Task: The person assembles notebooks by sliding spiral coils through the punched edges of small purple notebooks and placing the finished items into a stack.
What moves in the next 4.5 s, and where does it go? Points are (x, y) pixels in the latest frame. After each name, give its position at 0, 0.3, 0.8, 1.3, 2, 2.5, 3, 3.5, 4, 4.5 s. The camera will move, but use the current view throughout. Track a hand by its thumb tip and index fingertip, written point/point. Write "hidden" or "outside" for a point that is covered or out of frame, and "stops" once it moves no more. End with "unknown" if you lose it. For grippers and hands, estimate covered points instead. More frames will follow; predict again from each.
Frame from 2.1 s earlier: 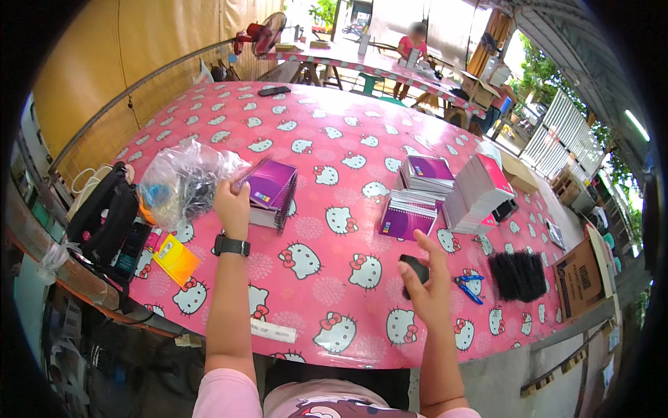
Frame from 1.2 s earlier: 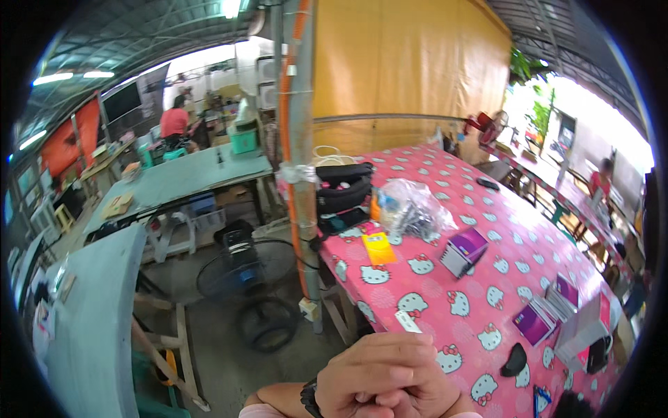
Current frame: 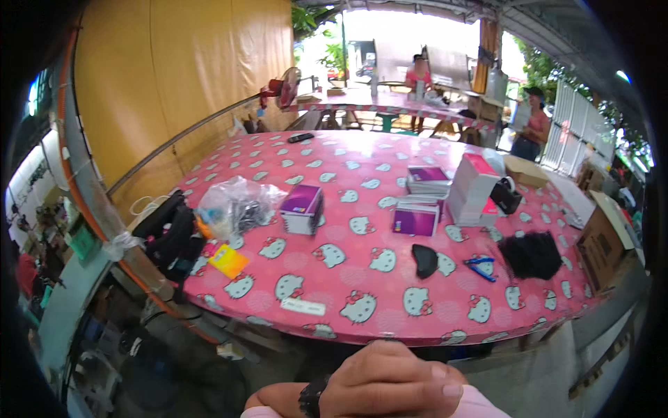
black rubber pad: (424, 260) (424, 260) (424, 260) (424, 260) (424, 260) (424, 260) (424, 260) (423, 260) (427, 271) (447, 241)
small purple notebook: (414, 222) (414, 222) (414, 222) (414, 222) (414, 222) (414, 222) (414, 222) (414, 222) (427, 216) (419, 258)
left hand: outside/(424, 388) outside/(419, 380) (402, 375)/(405, 332) (279, 316)/(287, 292) outside/(248, 377) outside/(299, 416) (424, 354)/(432, 333) (419, 211)/(417, 203) (426, 217)/(425, 211) (417, 266)/(416, 254)
right hand: (450, 398)/(439, 374) (443, 399)/(434, 375) (356, 347)/(351, 344) (311, 321)/(309, 314) (236, 394)/(223, 387) (265, 379)/(263, 381) (434, 303)/(446, 309) (419, 269)/(428, 249) (435, 264)/(443, 253) (420, 253)/(423, 253)

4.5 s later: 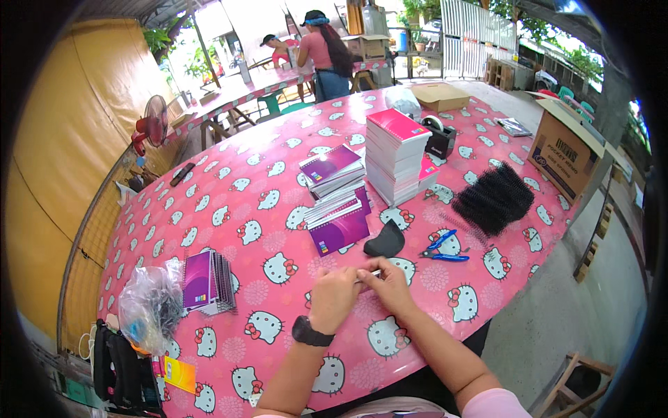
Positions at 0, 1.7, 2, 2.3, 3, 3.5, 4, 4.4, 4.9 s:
black rubber pad: (386, 241) (386, 241) (386, 241) (386, 241) (379, 244) (391, 275) (408, 306) (396, 303) (387, 298)
small purple notebook: (360, 278) (362, 296) (362, 297) (362, 298) (342, 303) (345, 301) (357, 314) stops
black spiral coil: hidden (415, 290) (416, 291) (415, 298) (415, 318) (415, 318) (416, 331) (401, 330) (389, 324)
left hand: (363, 288)/(355, 274) (368, 296)/(371, 289) (367, 297)/(370, 291) (367, 300)/(370, 291) (384, 316)/(382, 303) (387, 317)/(383, 306) (372, 322)/(361, 315) (366, 319)/(353, 283) (348, 313)/(336, 299)
right hand: (359, 275)/(362, 269) (406, 294)/(400, 286) (410, 291)/(404, 285) (404, 300)/(398, 290) (379, 262)/(382, 234) (396, 279)/(387, 274) (408, 315)/(397, 302) (393, 312)/(385, 302) (383, 309)/(376, 299)

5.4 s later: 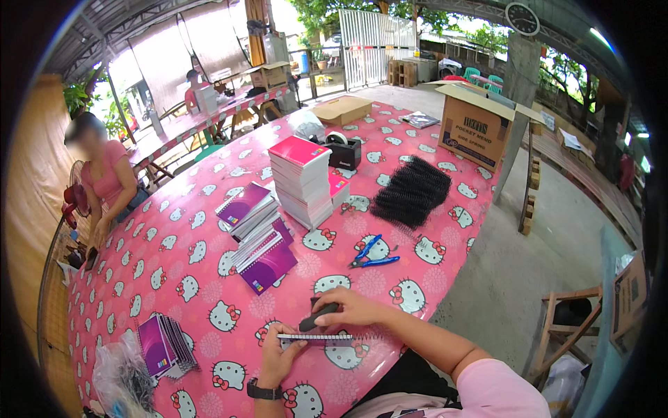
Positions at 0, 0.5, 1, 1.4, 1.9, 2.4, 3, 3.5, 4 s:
black rubber pad: (319, 316) (306, 321) (329, 301) (329, 301) (329, 301) (329, 301) (329, 301) (329, 301) (324, 305)
small purple notebook: (313, 340) (311, 345) (299, 349) (301, 353) (303, 356) (300, 359) (306, 359) (304, 364) (148, 357)
black spiral coil: (332, 338) (323, 341) (323, 335) (321, 337) (311, 341) (307, 341) (311, 344) hidden hidden
left hand: (306, 343)/(291, 335) (287, 344)/(284, 334) (290, 343)/(286, 336) (290, 345)/(287, 338) (287, 343)/(285, 337) (289, 341)/(285, 338) (290, 341)/(287, 339) (296, 332)/(296, 329) (125, 310)/(128, 308)
right hand: (321, 325)/(314, 320) (309, 332)/(300, 323) (296, 347)/(292, 332) (295, 345)/(292, 333) (297, 342)/(293, 331) (286, 344)/(292, 329) (289, 343)/(297, 331) (296, 331)/(297, 326) (334, 317)/(325, 281)

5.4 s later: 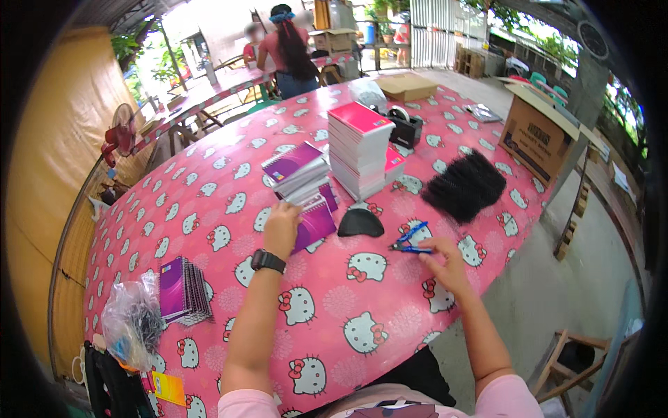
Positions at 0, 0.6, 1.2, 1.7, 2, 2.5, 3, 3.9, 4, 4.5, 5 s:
black rubber pad: (360, 224) (360, 224) (360, 224) (360, 224) (360, 224) (360, 224) (358, 222) (360, 257) (359, 260) (396, 299) (375, 307)
small purple notebook: (310, 225) (330, 274) (333, 294) (334, 296) (334, 298) (331, 305) (329, 310) (327, 309) (327, 310) (335, 316) (341, 318)
black spiral coil: hidden hidden (411, 253) (390, 284) (388, 288) (394, 302) (393, 310) (393, 315) (392, 313) (397, 325) (389, 327)
left hand: (299, 219)/(299, 209) (317, 280)/(318, 272) (334, 295)/(335, 285) (336, 295)/(337, 287) (339, 298)/(337, 287) (360, 309)/(355, 296) (359, 313)/(355, 304) (357, 317)/(352, 306) (359, 317)/(352, 306) (349, 322)/(338, 312) (347, 325)/(340, 313)
right hand: (421, 255)/(421, 245) (437, 211)/(442, 205) (407, 253)/(396, 232) (382, 287)/(377, 280) (381, 293)/(372, 284) (374, 299)/(360, 278) (371, 239)/(368, 222) (358, 278)/(352, 245) (361, 282)/(353, 250) (405, 311)/(383, 294) (376, 316)/(365, 307)

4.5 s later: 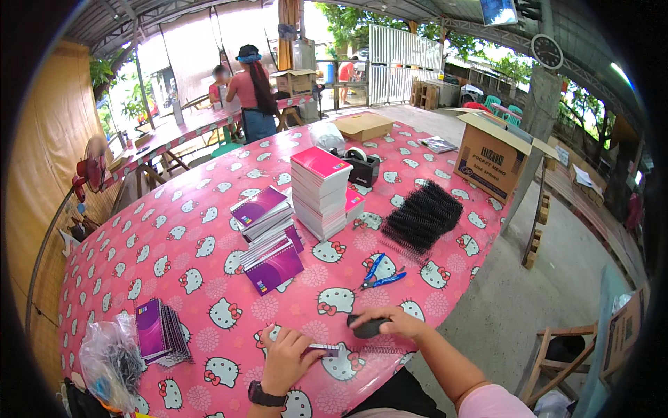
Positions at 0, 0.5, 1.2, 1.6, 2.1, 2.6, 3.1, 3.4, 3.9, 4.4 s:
black rubber pad: (367, 326) (349, 335) (336, 324) (336, 337) (319, 326) (322, 320) (352, 293) stops
black spiral coil: (373, 350) (365, 353) (346, 344) (351, 348) (328, 345) (321, 337) (317, 333) (314, 330) (313, 332) hidden
left hand: (326, 352)/(314, 344) (324, 356)/(316, 346) (312, 342)/(281, 322) (315, 348)/(296, 338) (315, 347)/(296, 336) (308, 341)/(293, 333) (302, 337)/(296, 331) (291, 334)/(290, 326) (289, 332)/(287, 326) (294, 332)/(291, 329)
right hand: (377, 336)/(354, 324) (351, 344)/(339, 337) (340, 332)/(327, 328) (341, 337)/(327, 330) (318, 337)/(314, 327) (325, 330)/(322, 311) (304, 340)/(295, 325) (303, 337)/(301, 323) (298, 334)/(298, 324) (296, 334)/(304, 327)

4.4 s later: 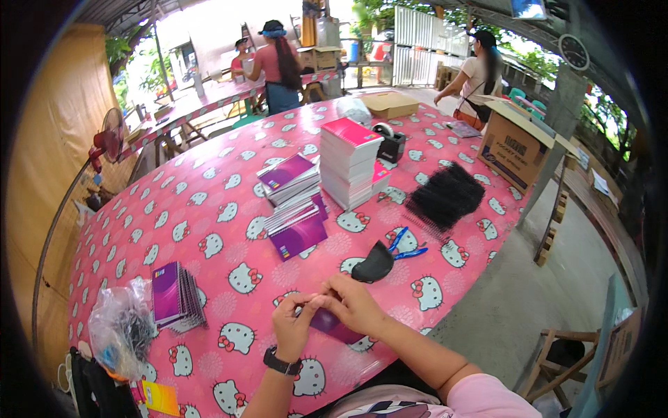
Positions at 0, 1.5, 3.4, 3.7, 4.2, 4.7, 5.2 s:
black rubber pad: (374, 264) (374, 264) (375, 269) (391, 275) stops
small purple notebook: (333, 323) (163, 292) (160, 297) stops
small purple notebook: (299, 236) (299, 236) (305, 278) (308, 278) (314, 273) (321, 277) (316, 279)
left hand: (313, 300)/(310, 297) (183, 287)/(143, 266) (300, 280)/(288, 275) (301, 279)/(288, 273) (299, 279)/(295, 270) (317, 283)/(323, 270) (323, 280)/(322, 272)
right hand: (316, 302)/(324, 295) (356, 292)/(353, 286) (323, 261)/(321, 266) (322, 265)/(320, 269) (319, 275)/(321, 269) (402, 213)/(402, 209) (400, 216)/(399, 212)

